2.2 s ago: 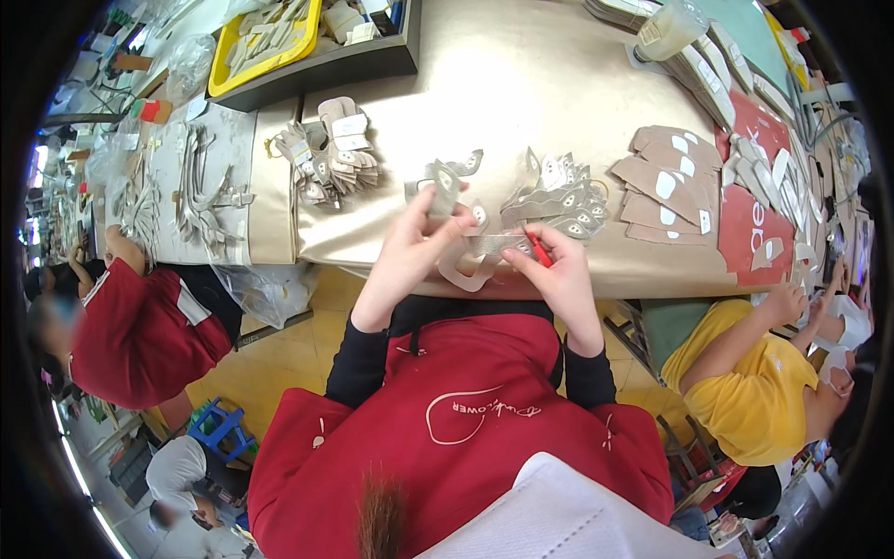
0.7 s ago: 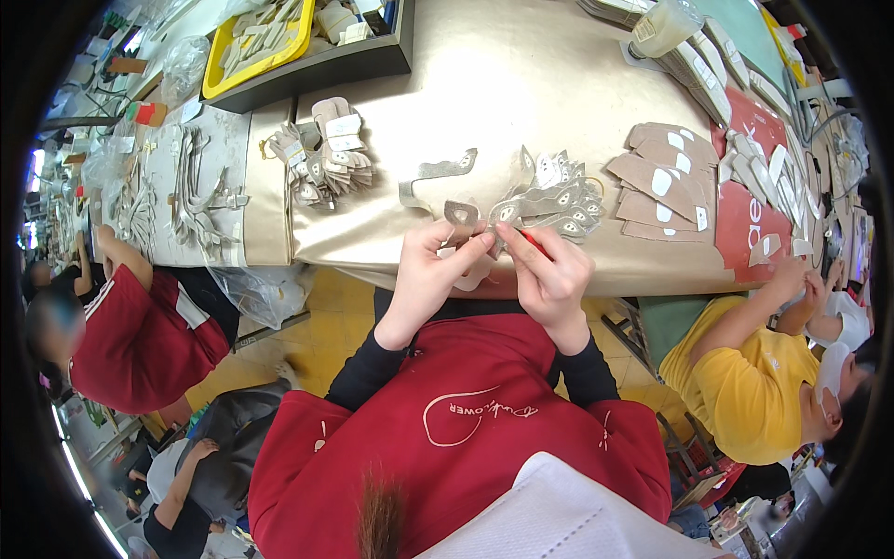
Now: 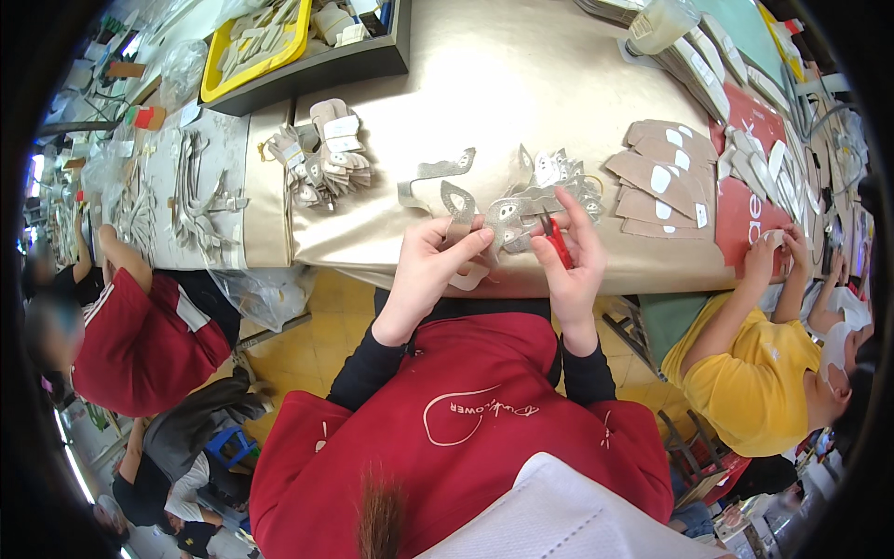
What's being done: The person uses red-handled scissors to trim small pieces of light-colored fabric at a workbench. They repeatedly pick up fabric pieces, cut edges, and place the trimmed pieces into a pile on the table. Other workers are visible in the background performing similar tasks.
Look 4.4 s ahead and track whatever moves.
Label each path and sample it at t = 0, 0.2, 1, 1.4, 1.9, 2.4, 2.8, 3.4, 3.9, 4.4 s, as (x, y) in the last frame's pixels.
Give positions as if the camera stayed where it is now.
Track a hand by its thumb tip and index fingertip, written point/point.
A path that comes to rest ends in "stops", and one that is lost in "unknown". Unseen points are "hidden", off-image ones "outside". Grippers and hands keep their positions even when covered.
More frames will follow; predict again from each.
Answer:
red-handled thread snips: (556, 239) (549, 239) (516, 242) (527, 238) (513, 242) (521, 241) (526, 252) (572, 236) (599, 226) (621, 235)
U-shaped metallic fabric piece: (471, 240) (474, 243) (472, 242) (472, 242) (472, 243) (474, 241) (470, 244) (478, 246) (533, 236) (532, 230)
U-shaped metallic fabric piece: (468, 278) (468, 278) (468, 278) (468, 278) (468, 278) (468, 278) (468, 278) (468, 278) (468, 278) (486, 262)
left hand: (485, 230)/(490, 235) (491, 240)/(495, 234) (485, 242)/(484, 237) (487, 244)/(491, 250) (483, 243)/(483, 241) (487, 243)/(488, 253) (486, 244)/(490, 247) (487, 244)/(493, 264) (541, 234)/(536, 211) (483, 242)/(479, 219)
right hand: (536, 235)/(549, 196) (520, 236)/(535, 194) (514, 249)/(508, 220) (516, 249)/(503, 221) (510, 250)/(503, 223) (511, 248)/(508, 219) (513, 250)/(510, 216) (543, 243)/(544, 216) (573, 218)/(584, 193) (605, 218)/(616, 204)

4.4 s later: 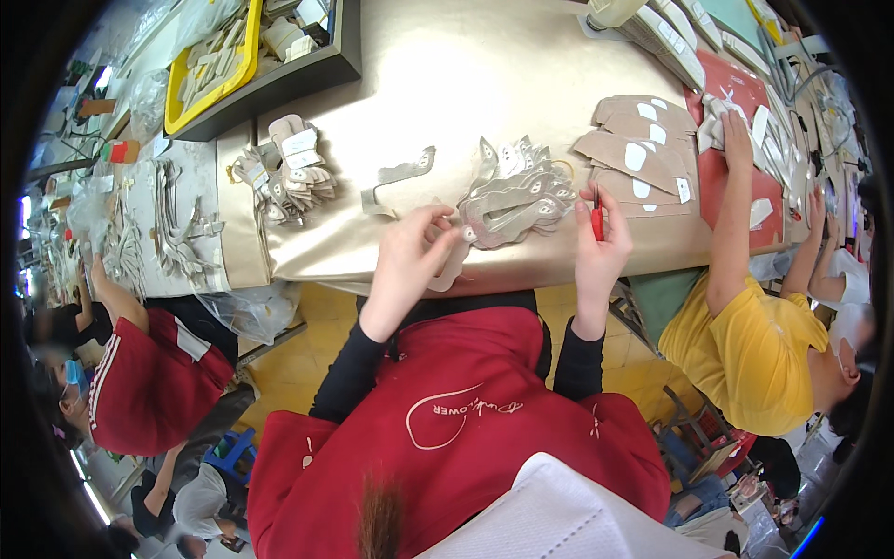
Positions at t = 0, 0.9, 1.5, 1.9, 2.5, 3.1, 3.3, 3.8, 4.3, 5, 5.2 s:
red-handled thread snips: (598, 219) (572, 225) (559, 230) (545, 233) (569, 234) (503, 220) (504, 224) (493, 222) (507, 229) (527, 239) (543, 236)
U-shaped metallic fabric piece: (448, 266) (446, 258) (401, 279) (432, 292) (457, 294) (451, 303) (449, 303) (454, 305) (454, 305) (414, 265) (413, 267)
left hand: (454, 240)/(448, 217) (445, 248)/(431, 213) (389, 239)/(410, 199) (390, 229)/(464, 197) (426, 242)/(483, 221) (428, 249)/(477, 228) (426, 246)/(474, 227) (440, 259)/(474, 227) (444, 259)/(475, 224) (382, 220)/(406, 182) (380, 222)/(406, 184)
right hand: (579, 203)/(589, 187) (552, 212)/(559, 190) (534, 216)/(538, 190) (519, 234)/(521, 199) (552, 240)/(554, 203) (508, 229)/(493, 196) (509, 233)/(493, 200) (499, 236)/(480, 200) (501, 232)/(487, 214) (514, 239)/(509, 208) (520, 232)/(525, 194)

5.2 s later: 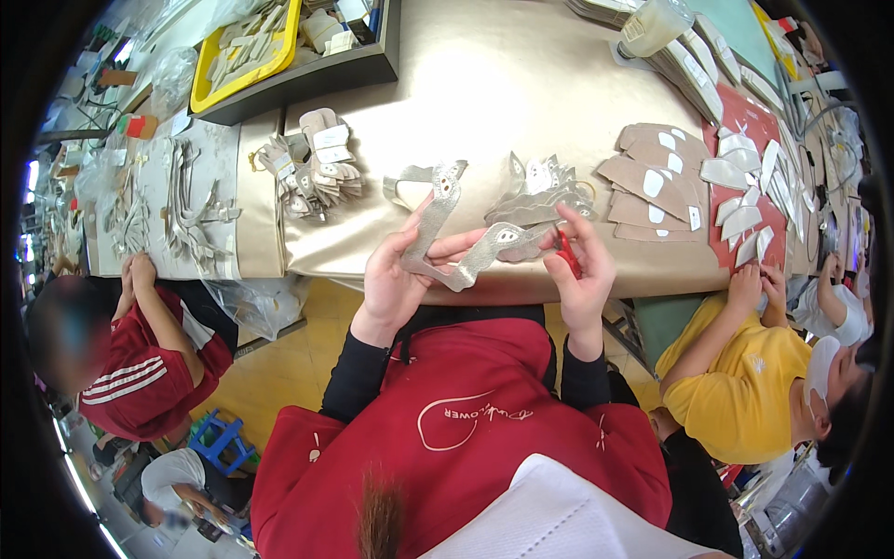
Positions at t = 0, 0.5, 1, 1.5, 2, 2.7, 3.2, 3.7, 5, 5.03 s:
red-handled thread snips: (567, 253) (603, 252) (611, 247) (610, 249) (603, 235) (586, 244) (532, 238) (523, 234) (508, 246) (503, 245)
U-shaped metallic fabric piece: (441, 273) (506, 284) (522, 243) stops
U-shaped metallic fabric piece: (394, 183) (394, 183) (394, 183) (423, 225) (454, 257) (463, 250) (483, 248) (482, 264) stops
left hand: (410, 225)/(435, 190) (516, 243)/(533, 204) (424, 185)/(419, 152) (433, 215)/(422, 215) (463, 235)/(479, 214) (463, 235)/(475, 223) (476, 247)/(480, 226) (482, 260)/(484, 255) (467, 234)/(471, 230) (469, 235)/(473, 231)
right hand: (545, 247)/(553, 211) (576, 252)/(580, 247) (592, 239)/(609, 212) (589, 242)/(603, 214) (570, 219)/(587, 197) (562, 232)/(568, 206) (504, 233)/(514, 224) (497, 238)/(496, 249) (500, 251)/(497, 217) (497, 250)/(494, 216)

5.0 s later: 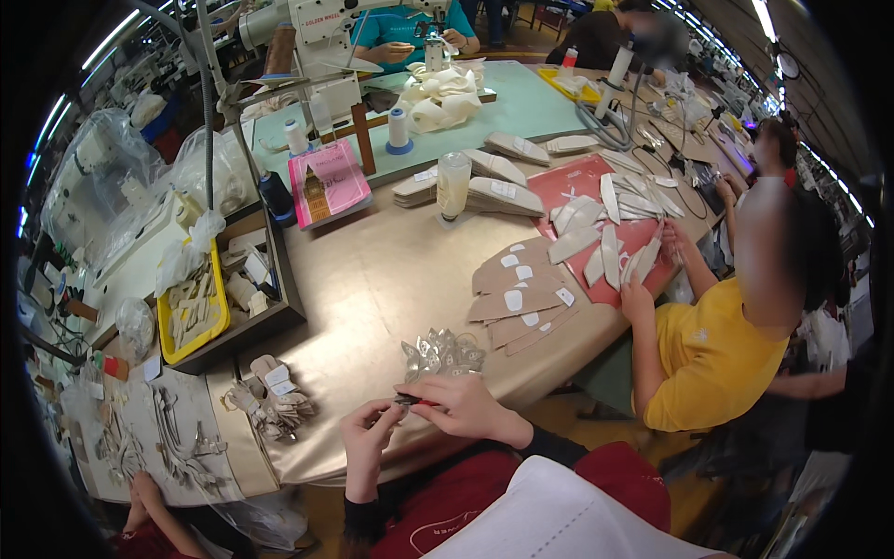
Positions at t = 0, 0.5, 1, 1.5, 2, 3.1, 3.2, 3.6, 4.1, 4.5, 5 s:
red-handled thread snips: (418, 401) (419, 396) (427, 397) (455, 378) (430, 389) (436, 387) (449, 383) (456, 383) (464, 384) (459, 381) (447, 378)
U-shaped metallic fabric piece: (394, 411) (395, 405) (404, 405) (409, 393) (411, 398) (416, 401) (416, 401) (419, 400) (427, 408) (431, 408) (434, 409)
left hand: (396, 406)/(399, 403) (396, 404)/(401, 401) (399, 402)/(401, 392) (404, 399)/(405, 389) (405, 403)/(406, 395) (407, 402)/(409, 396) (407, 402)/(409, 394) (409, 404)/(411, 396) (415, 413)/(417, 410) (417, 413)/(420, 410) (421, 410)/(425, 409)
right hand: (416, 407)/(402, 385) (415, 401)/(401, 377) (428, 402)/(412, 380) (453, 382)/(440, 369) (441, 391)/(422, 379) (443, 392)/(421, 385) (445, 393)/(421, 389) (439, 391)/(426, 385) (436, 400)/(427, 393) (439, 399)/(430, 396) (445, 395)/(430, 401)

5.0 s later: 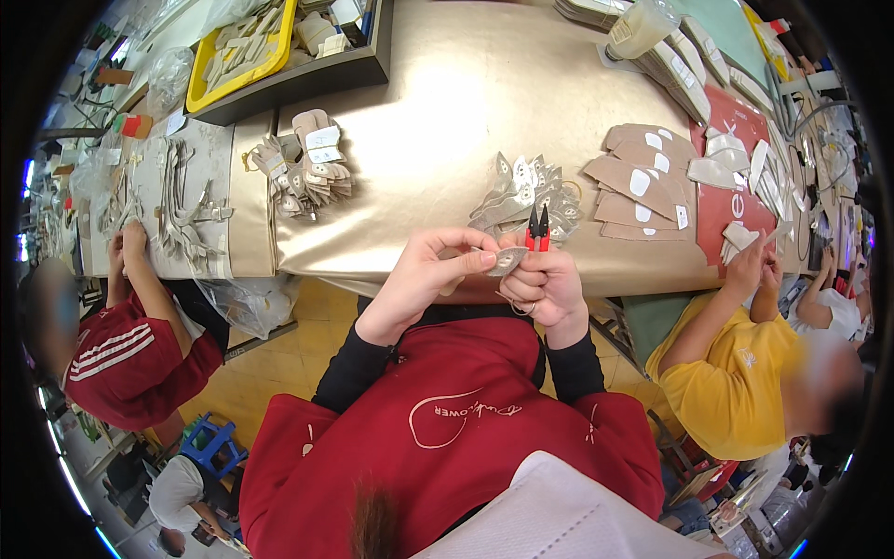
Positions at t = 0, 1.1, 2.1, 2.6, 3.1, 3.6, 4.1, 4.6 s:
red-handled thread snips: (538, 233) (511, 275) (553, 260) (540, 252) (538, 247) (545, 243) (535, 248) (514, 260)
U-shaped metallic fabric piece: (504, 263) (480, 260) (485, 245) (487, 255) (494, 256) (491, 257) (492, 258) (484, 254)
left hand: (491, 257)/(494, 256) (461, 255)/(474, 253) (470, 242)/(472, 231) (481, 250)/(485, 241) (484, 259)/(489, 251) (482, 255)/(486, 255) (483, 257)/(487, 257) (480, 256)/(479, 256)
right hand: (524, 252)/(504, 249) (512, 281)/(498, 258) (524, 257)/(522, 220) (510, 254)/(504, 243) (514, 248)/(505, 245) (518, 246)/(505, 233) (511, 252)/(502, 243) (507, 263)/(507, 225)

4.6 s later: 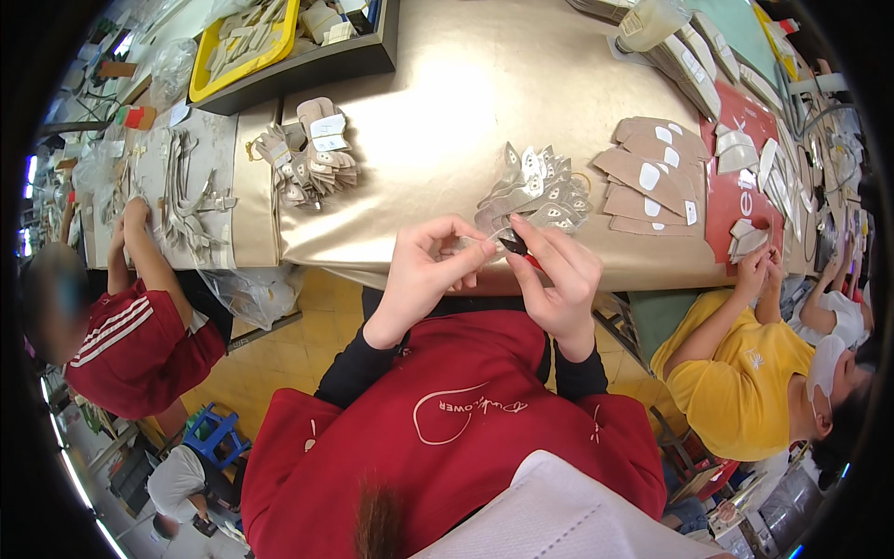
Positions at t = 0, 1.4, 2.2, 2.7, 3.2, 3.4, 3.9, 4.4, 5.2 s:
red-handled thread snips: (522, 252) (530, 256) (529, 250) (549, 273) (551, 263) (539, 264) (524, 261) (523, 224) (517, 240)
U-shaped metallic fabric piece: (492, 245) (495, 250) (498, 255) (495, 253) (501, 246) (499, 244) (498, 243) (493, 218) (495, 224)
left hand: (487, 247)/(486, 247) (485, 250)/(487, 250) (484, 244)/(490, 259) (480, 242)/(487, 253) (487, 247)/(493, 250) (488, 253)/(494, 250) (490, 246)/(487, 241) (485, 221)/(489, 204) (485, 216)/(487, 208)
right hand: (515, 254)/(516, 215) (517, 258)/(517, 221) (508, 262)/(511, 221) (551, 266)/(535, 224) (510, 255)/(514, 221) (516, 247)/(514, 231) (511, 248)/(509, 237) (496, 222)/(497, 223) (491, 230)/(499, 228)

